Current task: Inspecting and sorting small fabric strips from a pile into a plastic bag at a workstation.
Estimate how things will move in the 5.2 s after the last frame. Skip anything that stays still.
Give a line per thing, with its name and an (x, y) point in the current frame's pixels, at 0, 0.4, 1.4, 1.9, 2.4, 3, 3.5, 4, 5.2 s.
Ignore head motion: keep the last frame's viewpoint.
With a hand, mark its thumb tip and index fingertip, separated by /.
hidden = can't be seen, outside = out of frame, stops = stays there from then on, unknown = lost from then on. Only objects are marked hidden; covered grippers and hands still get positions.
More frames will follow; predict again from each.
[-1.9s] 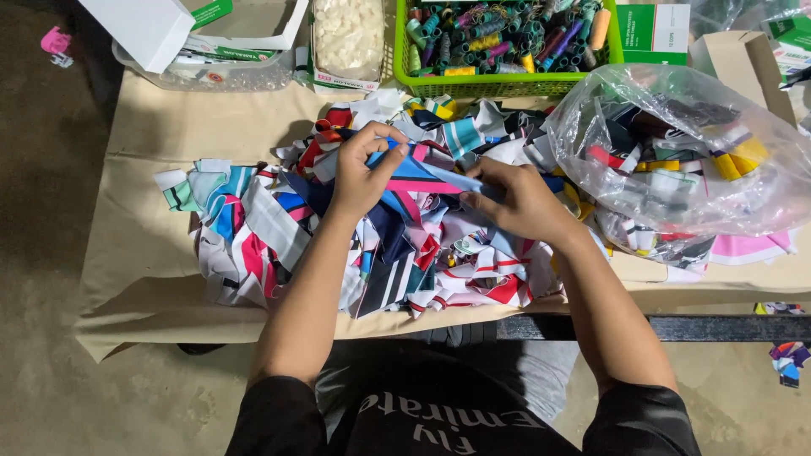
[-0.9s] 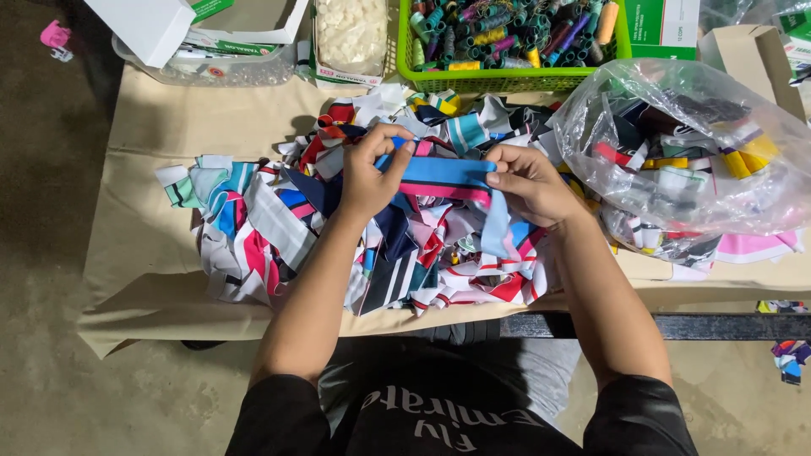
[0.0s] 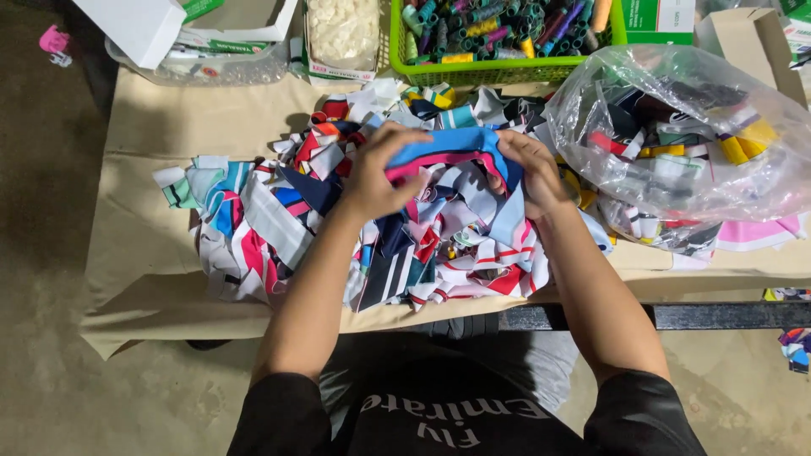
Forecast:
blue and pink striped fabric strip: (450, 146) (456, 162) (436, 159) (421, 164) (424, 178) (441, 164) (432, 176) (424, 145) (444, 183)
left hand: (429, 174)/(430, 137) (455, 190)/(440, 158) (417, 160)/(428, 160) (424, 161)/(432, 154) (406, 154)/(417, 135) (431, 146)/(411, 164) (394, 161)/(415, 180) (387, 134)/(383, 122) (449, 167)/(440, 174)
right hand: (496, 142)/(486, 145) (469, 162)/(462, 124) (457, 175)/(436, 141) (445, 177)/(458, 109) (435, 180)/(451, 196) (458, 156)/(458, 173) (448, 173)/(448, 178) (457, 158)/(455, 178) (502, 214)/(514, 192)

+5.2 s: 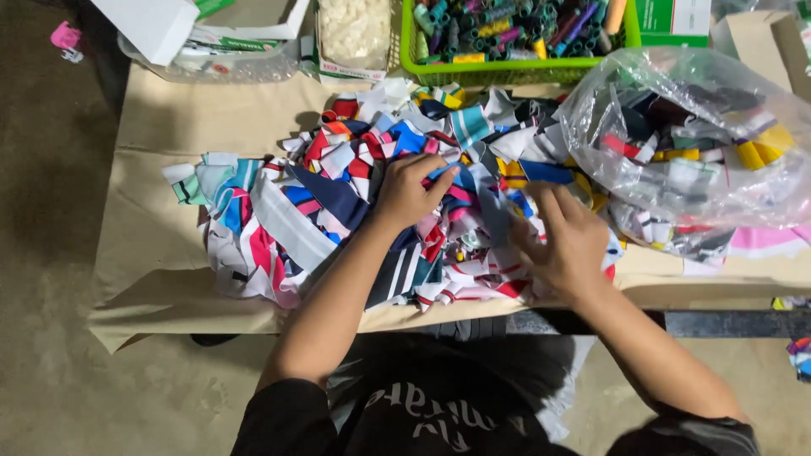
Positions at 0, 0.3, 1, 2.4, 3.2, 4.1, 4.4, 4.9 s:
blue and pink striped fabric strip: (454, 184) (460, 181) (454, 176) (430, 176) (428, 174) (446, 176) (439, 174) (458, 169)
left hand: (459, 169)/(449, 175) (456, 165)/(445, 177) (444, 160)/(438, 178) (412, 134)/(411, 140) (367, 125)/(376, 141) (426, 163)/(423, 174) (436, 163)/(424, 172) (425, 149)/(428, 150)
right hand: (512, 216)/(524, 194) (512, 230)/(513, 211) (488, 193)/(474, 199) (452, 171)/(459, 161) (441, 183)/(458, 201) (450, 180)/(457, 143) (458, 165)/(456, 167) (529, 129)/(514, 132)

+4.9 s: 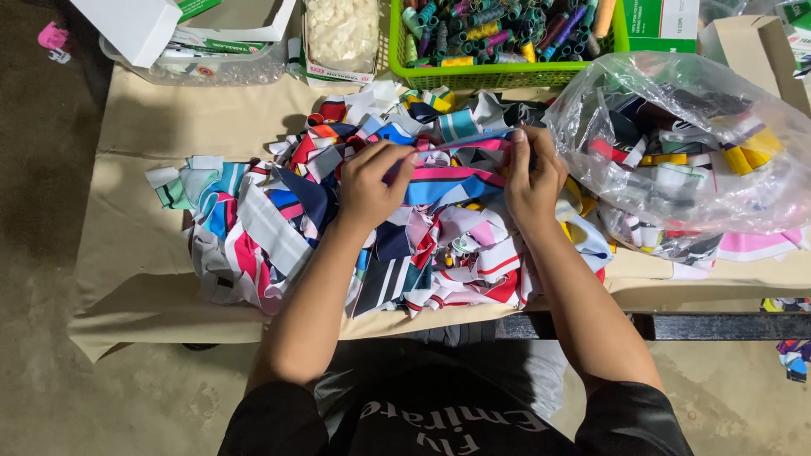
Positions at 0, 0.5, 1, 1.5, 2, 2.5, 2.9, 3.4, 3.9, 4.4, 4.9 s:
blue and pink striped fabric strip: (450, 175) (452, 173) (450, 168) (440, 143) (428, 138) (424, 167) (433, 180) (487, 151) (443, 142) (422, 149) (420, 178)
left hand: (416, 154)/(419, 155) (420, 161)/(411, 168) (401, 150)/(411, 143) (372, 141)/(367, 136) (358, 146)/(361, 130) (417, 163)/(428, 166) (406, 159)/(421, 153) (450, 193)/(457, 195) (391, 159)/(402, 158) (438, 200)/(427, 157) (362, 145)/(388, 153)
right hand: (520, 135)/(506, 138) (519, 133)/(500, 153) (517, 134)/(503, 149) (537, 134)/(515, 133) (524, 135)/(513, 128) (436, 186)/(452, 137) (467, 183)/(467, 190) (513, 165)/(491, 134) (458, 203)/(430, 120) (435, 167)/(412, 94) (445, 200)/(421, 175)

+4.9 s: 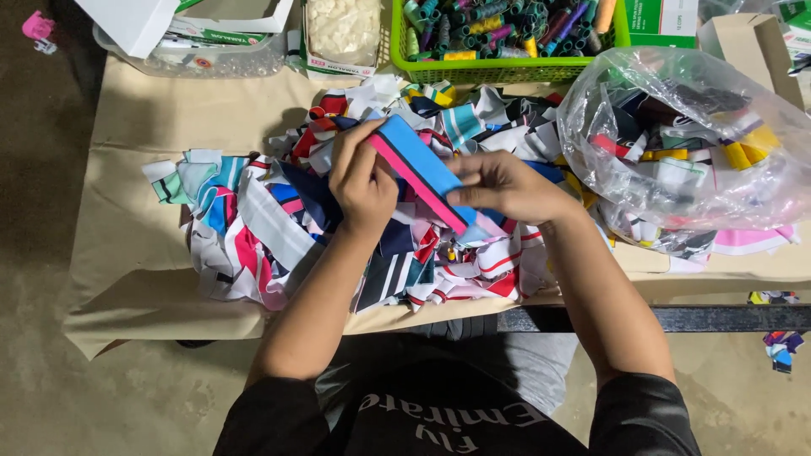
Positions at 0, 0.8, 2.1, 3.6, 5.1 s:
blue and pink striped fabric strip: (423, 175) (428, 171) (459, 198) (430, 168) (432, 146)
left hand: (365, 141)/(391, 150) (414, 173)/(424, 153) (469, 205)/(459, 205) (397, 146)/(398, 127) (432, 166)/(432, 148)
right hand: (448, 196)/(423, 171) (450, 210)/(447, 217) (456, 158)/(443, 178) (472, 200)/(463, 211) (427, 192)/(434, 130)

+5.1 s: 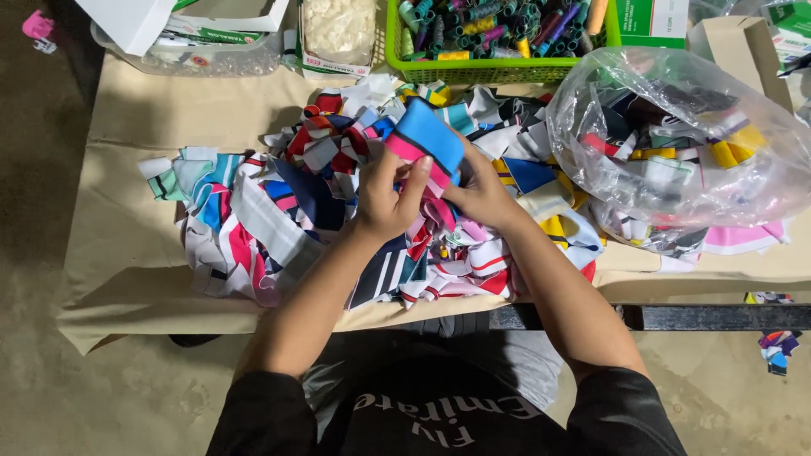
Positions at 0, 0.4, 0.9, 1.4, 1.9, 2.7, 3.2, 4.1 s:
blue and pink striped fabric strip: (427, 143) (407, 129) (407, 152) (415, 143) (423, 161) (422, 165) (420, 164) (427, 165)
left hand: (427, 163)/(427, 144) (384, 116)/(366, 78) (351, 107)/(352, 110) (352, 110)/(325, 124) (440, 167)/(443, 157) (429, 159)/(418, 161) (420, 146)/(402, 168) (399, 133)/(384, 161)
right hand: (423, 189)/(430, 128) (445, 174)/(461, 191) (459, 151)/(470, 186) (463, 140)/(472, 169) (441, 159)/(455, 193) (443, 174)/(448, 176) (443, 177)/(444, 181) (465, 169)/(464, 176)

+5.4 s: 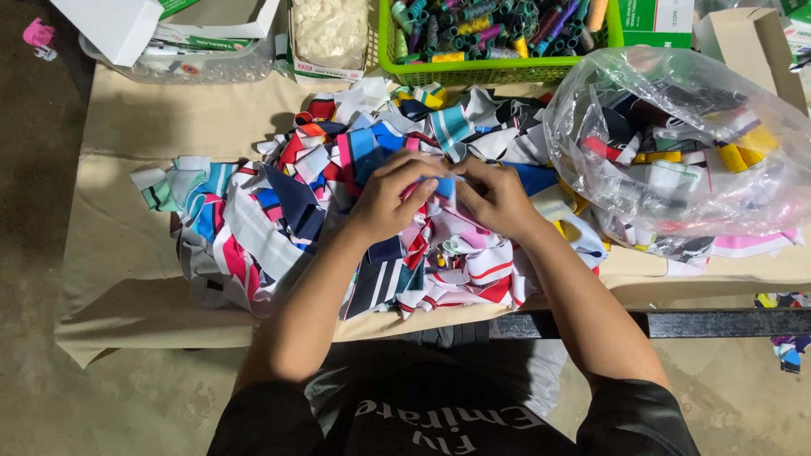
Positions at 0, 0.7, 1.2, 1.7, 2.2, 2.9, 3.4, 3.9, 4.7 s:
blue and pink striped fabric strip: (437, 185) (428, 174) (429, 163) (435, 162) (434, 171) (432, 186) (434, 172) (439, 162) (423, 181)
left hand: (435, 178)/(442, 179) (396, 151)/(401, 160) (446, 195)/(460, 198) (462, 205)/(472, 198) (458, 188)/(450, 182) (449, 188)/(451, 176) (440, 170)/(439, 160) (411, 158)/(413, 161) (442, 178)/(434, 179)
right hand: (454, 183)/(448, 176) (445, 187)/(444, 190) (462, 170)/(458, 169) (469, 169)/(464, 161) (473, 183)/(454, 170) (458, 195)/(452, 170) (454, 168)/(455, 162) (481, 150)/(480, 150) (449, 176)/(443, 177)

